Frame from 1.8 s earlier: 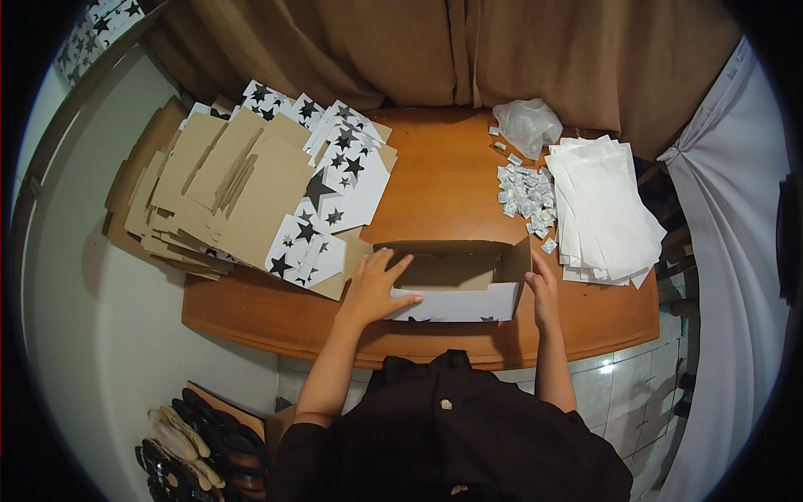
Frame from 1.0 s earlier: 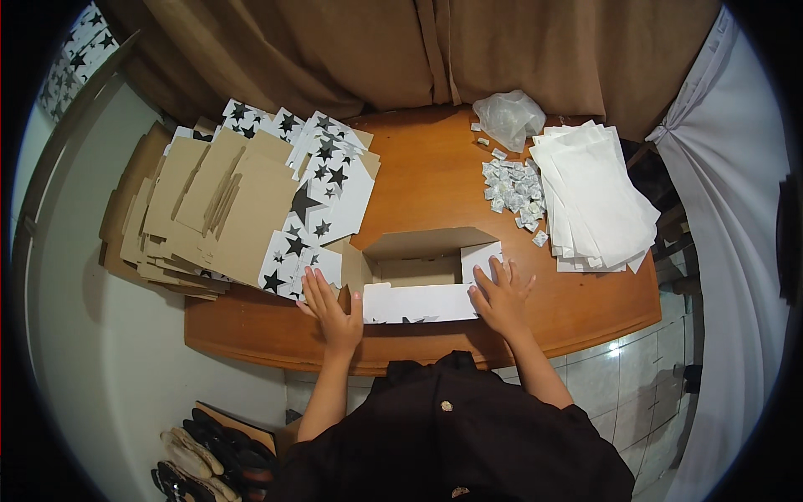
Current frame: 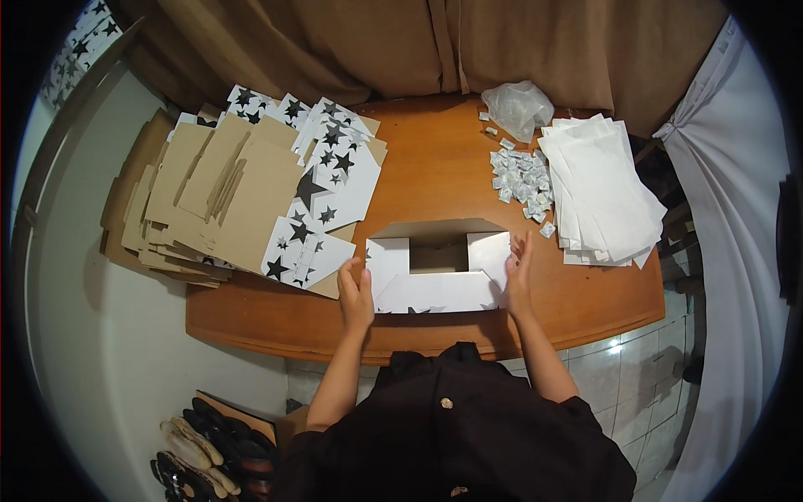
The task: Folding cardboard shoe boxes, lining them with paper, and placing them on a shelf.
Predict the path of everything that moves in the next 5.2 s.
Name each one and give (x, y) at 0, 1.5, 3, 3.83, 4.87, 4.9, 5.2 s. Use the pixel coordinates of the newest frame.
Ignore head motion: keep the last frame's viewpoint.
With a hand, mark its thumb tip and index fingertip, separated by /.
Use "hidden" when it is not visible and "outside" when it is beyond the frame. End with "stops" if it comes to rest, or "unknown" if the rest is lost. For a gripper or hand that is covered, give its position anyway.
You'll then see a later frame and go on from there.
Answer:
star-patterned cardboard shoe box: (438, 269) (436, 276) (445, 243) stops
white lining paper sheet: (606, 190) (606, 190) (606, 190) (611, 191) (473, 236) (469, 237) (457, 250)
left hand: (369, 273)/(361, 258) (341, 242)/(366, 269) (381, 289)/(387, 284) (471, 303)/(476, 292) (415, 287)/(410, 290) (409, 290)/(404, 294) (401, 307)/(392, 298)
right hand: (505, 260)/(525, 233) (523, 238)/(507, 256) (512, 290)/(512, 275) (612, 255)/(614, 246) (487, 284)/(489, 265) (488, 285)/(490, 266) (472, 300)/(474, 279)

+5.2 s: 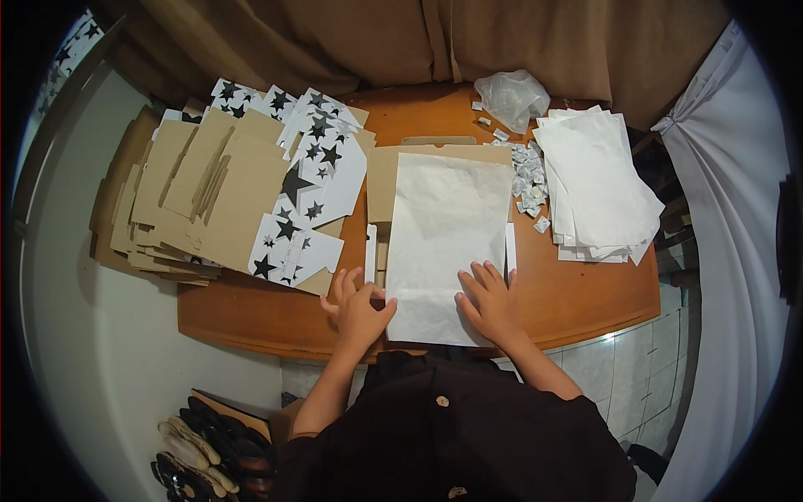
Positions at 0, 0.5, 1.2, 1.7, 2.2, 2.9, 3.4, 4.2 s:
white lining paper sheet: (447, 247) (444, 248) (444, 260) (447, 257) (442, 254) (450, 248) (452, 253) (440, 264)
small silica gel packet: (542, 225) (542, 225) (542, 225) (542, 225) (542, 226) (535, 238) (495, 222) (448, 251)
left hand: (390, 305)/(381, 295) (427, 266)/(444, 254) (426, 280)/(443, 266) (446, 279)/(453, 268) (421, 291)/(415, 284) (422, 246)/(420, 213) (423, 252)/(429, 245) (425, 279)/(429, 271)
right hand: (463, 299)/(465, 276) (460, 277)/(457, 258) (457, 276)/(454, 266) (535, 206)/(536, 203) (539, 241)/(548, 232) (536, 247)/(541, 245) (501, 236)/(501, 227) (470, 261)/(464, 250)

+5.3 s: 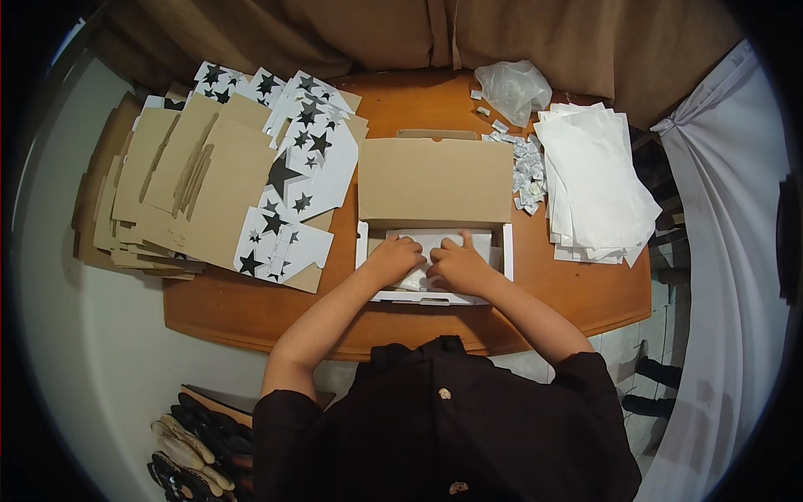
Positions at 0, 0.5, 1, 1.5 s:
left hand: (414, 266)/(418, 264) (413, 267)/(417, 264) (384, 265)/(386, 238) (389, 302)/(374, 267)
right hand: (439, 284)/(435, 281) (445, 272)/(446, 269) (509, 214)/(529, 191) (521, 204)/(519, 195)

